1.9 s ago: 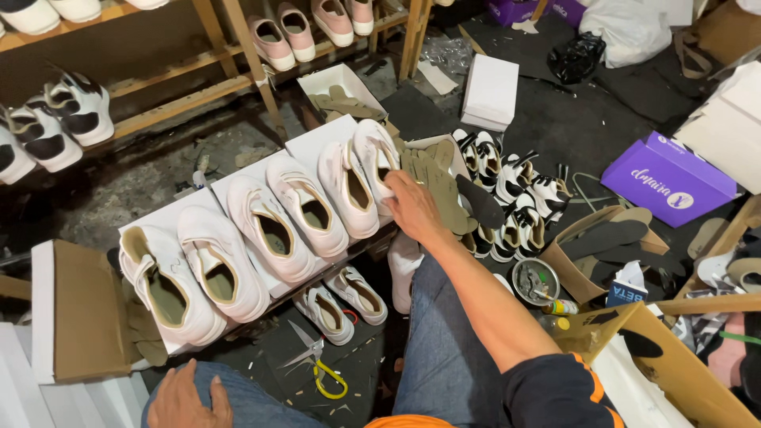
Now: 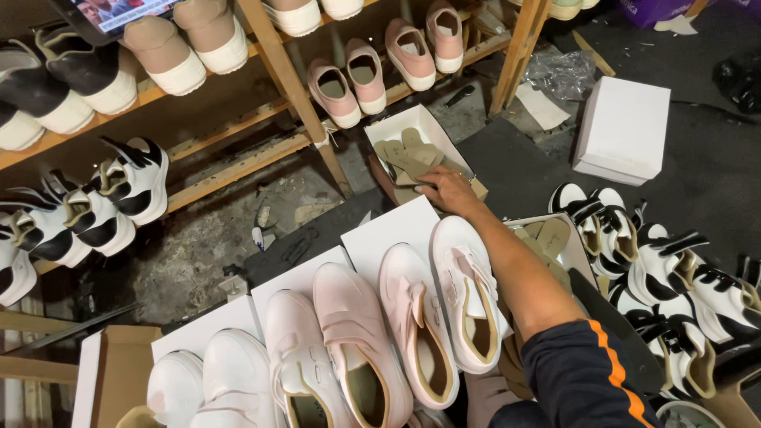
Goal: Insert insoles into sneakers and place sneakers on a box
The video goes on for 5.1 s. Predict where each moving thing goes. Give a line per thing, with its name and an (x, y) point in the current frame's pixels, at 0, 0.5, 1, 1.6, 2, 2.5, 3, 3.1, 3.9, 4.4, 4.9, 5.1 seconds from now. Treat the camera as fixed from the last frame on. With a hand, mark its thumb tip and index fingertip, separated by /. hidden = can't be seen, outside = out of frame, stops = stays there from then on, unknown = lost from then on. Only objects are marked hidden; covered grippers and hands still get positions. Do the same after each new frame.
white strap sneaker: (466, 291) (466, 291) (466, 291) (466, 291) (466, 291) (466, 291) (466, 291) (466, 291) outside outside outside outside
tan insole with dark underside: hidden (511, 181) outside outside outside outside outside outside outside outside outside outside
tan insole with dark underside: hidden (517, 195) outside outside outside outside stops
right hand: (420, 187)/(413, 179) (549, 190)/(549, 212) outside outside outside outside outside outside outside outside outside outside

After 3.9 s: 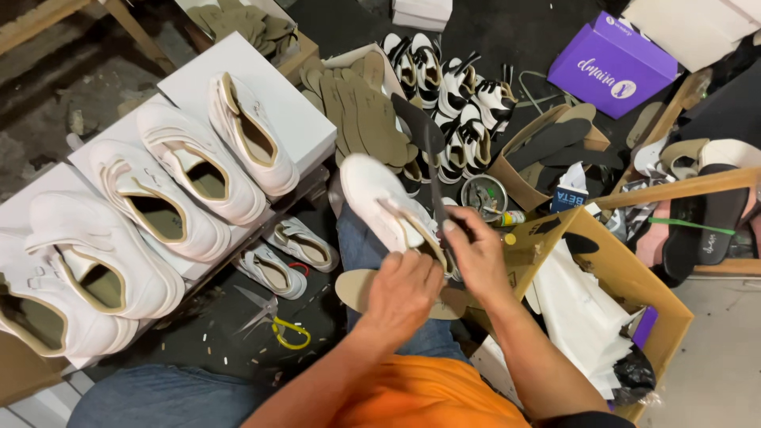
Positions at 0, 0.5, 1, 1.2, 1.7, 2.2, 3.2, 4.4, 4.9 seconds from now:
white strap sneaker: (390, 214) (394, 214) (387, 227) (389, 230) (391, 222) (395, 230) (395, 221) (376, 205) (396, 219)
tan insole with dark underside: (436, 196) (427, 199) (430, 192) (420, 193) (423, 193) (424, 189) (426, 245) (414, 214) (427, 250)
left hand: (439, 270)/(431, 268) (415, 253)/(407, 223) (348, 182)/(343, 182) (364, 188)/(346, 171) (411, 232)/(396, 216) (385, 230)/(408, 216) (391, 237)/(414, 209) (403, 239)/(420, 213) (391, 242)/(413, 212)
right hand: (447, 223)/(443, 209) (428, 255)/(448, 209) (424, 251)/(448, 218) (421, 249)/(441, 218) (420, 240)/(444, 212) (424, 237)/(443, 212) (467, 285)/(458, 282) (421, 249)/(423, 246) (441, 283)/(442, 261)

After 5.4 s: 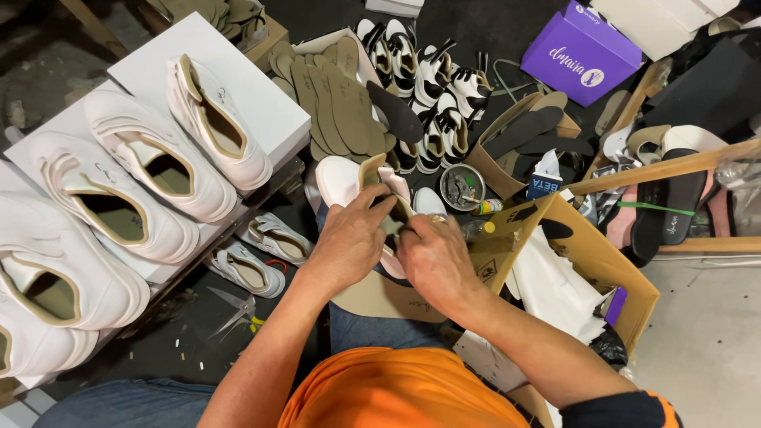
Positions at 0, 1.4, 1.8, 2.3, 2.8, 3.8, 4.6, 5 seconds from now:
white strap sneaker: (371, 196) (361, 212) (363, 214) (358, 209) (360, 209) (361, 202) (343, 235) (331, 247)
tan insole with dark underside: (396, 222) (397, 234) (391, 234) (385, 235) (388, 230) hidden (369, 234) hidden
left hand: (375, 232)/(397, 199) (369, 237)/(385, 201) (368, 239)/(386, 202) (362, 245)/(381, 204) (372, 244)/(388, 204) (378, 242)/(393, 204) (388, 268)/(387, 252) (384, 266)/(395, 266)
right hand: (401, 241)/(403, 243) (428, 249)/(413, 241) (414, 240)/(403, 243) (417, 245)/(406, 245) (421, 243)/(422, 253) (408, 243)/(414, 247) (403, 231)/(400, 222) (387, 229)/(386, 229)

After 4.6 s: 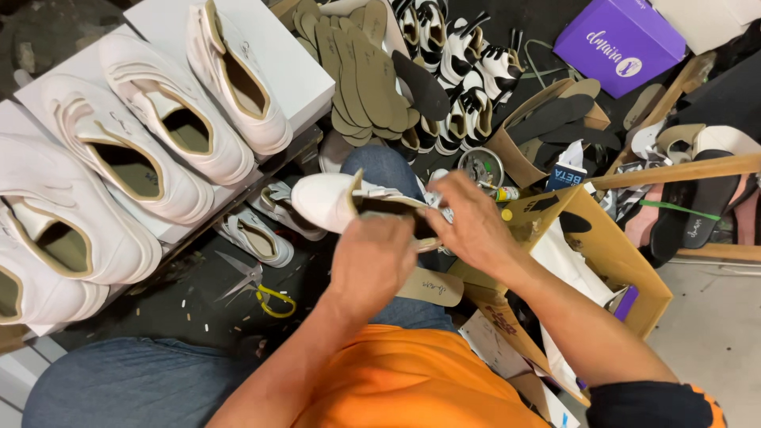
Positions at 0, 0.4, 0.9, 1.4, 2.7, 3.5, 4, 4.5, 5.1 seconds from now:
white strap sneaker: (363, 208) (348, 220) (347, 217) (345, 215) (346, 212) (348, 212) (358, 219) stops
tan insole with dark underside: (390, 209) hidden hidden hidden hidden hidden (382, 232) (378, 232) (391, 230)
left hand: (407, 246)/(407, 230) (401, 244)/(411, 245) (398, 243)/(406, 248) (400, 248)/(400, 258) (373, 220)/(375, 230) (388, 222)/(382, 235) (385, 252)/(385, 248) (380, 254)/(382, 251) (379, 252)/(388, 249)
right hand: (425, 209)/(423, 199) (408, 206)/(408, 205) (405, 207)/(406, 205) (399, 211)/(401, 209) (400, 210)/(404, 209) (408, 209)/(410, 207) (406, 216)/(407, 212) stops

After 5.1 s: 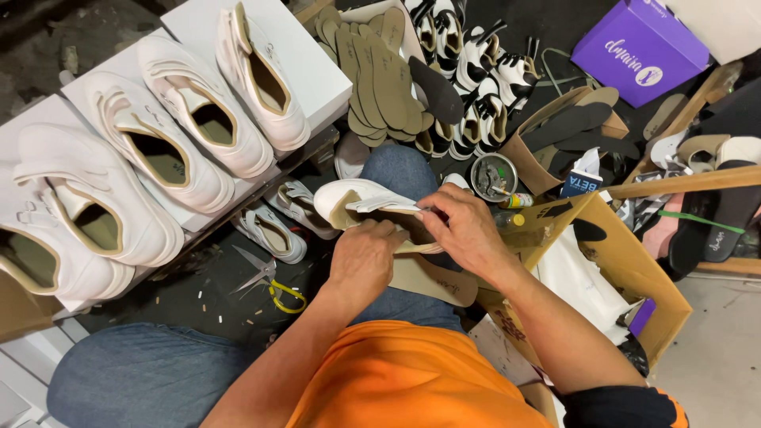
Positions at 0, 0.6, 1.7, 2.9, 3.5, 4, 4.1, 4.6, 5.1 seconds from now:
white strap sneaker: (378, 212) (385, 201) (318, 67) stops
white strap sneaker: (263, 78) (263, 78) (263, 78) (226, 60) (402, 211) (404, 233) (403, 226) (402, 221) (404, 217)
tan insole with dark underside: (426, 279) (426, 279) (386, 246) (427, 189) (428, 173) (432, 181) (431, 177) (454, 233) (431, 241)
left hand: (392, 247)/(401, 244) (393, 231)/(401, 219) (359, 229)/(358, 223) (315, 120)/(318, 134) (462, 271)/(439, 271) (388, 225)/(390, 222) (387, 226)/(396, 216) (399, 230)/(413, 207) (399, 222)/(411, 206)
right hand: (423, 212)/(418, 207) (443, 213)/(441, 210) (403, 284)/(409, 242) (438, 219)/(435, 211) (443, 233)/(443, 209) (432, 231)/(438, 204) (433, 228)/(441, 200) (485, 271)/(469, 253) (455, 270)/(458, 280)

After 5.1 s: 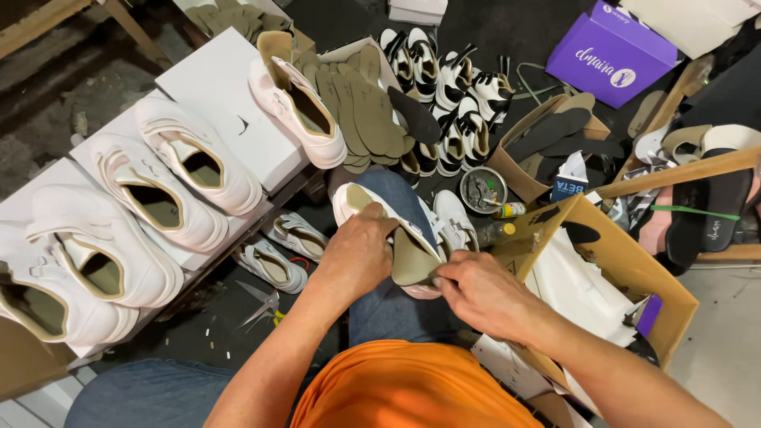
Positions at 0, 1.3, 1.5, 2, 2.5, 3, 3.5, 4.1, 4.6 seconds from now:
tan insole with dark underside: (414, 258) (401, 262) (398, 262) (403, 264) (424, 273) (406, 267) stops
left hand: (383, 243)/(394, 227) (383, 262)/(385, 263) (379, 272)/(379, 269) (386, 272)/(388, 273) (375, 268)/(374, 269) (386, 270)/(389, 271) (384, 268)/(386, 273) (385, 268)/(389, 270) (386, 265)/(389, 267)
right hand: (438, 283)/(443, 293) (417, 283)/(417, 281) (424, 279)/(424, 281) (419, 272)/(422, 275) (445, 314)/(433, 284) (417, 276)/(418, 275) (407, 288)/(422, 281) (409, 303)/(425, 282) (425, 310)/(442, 304)

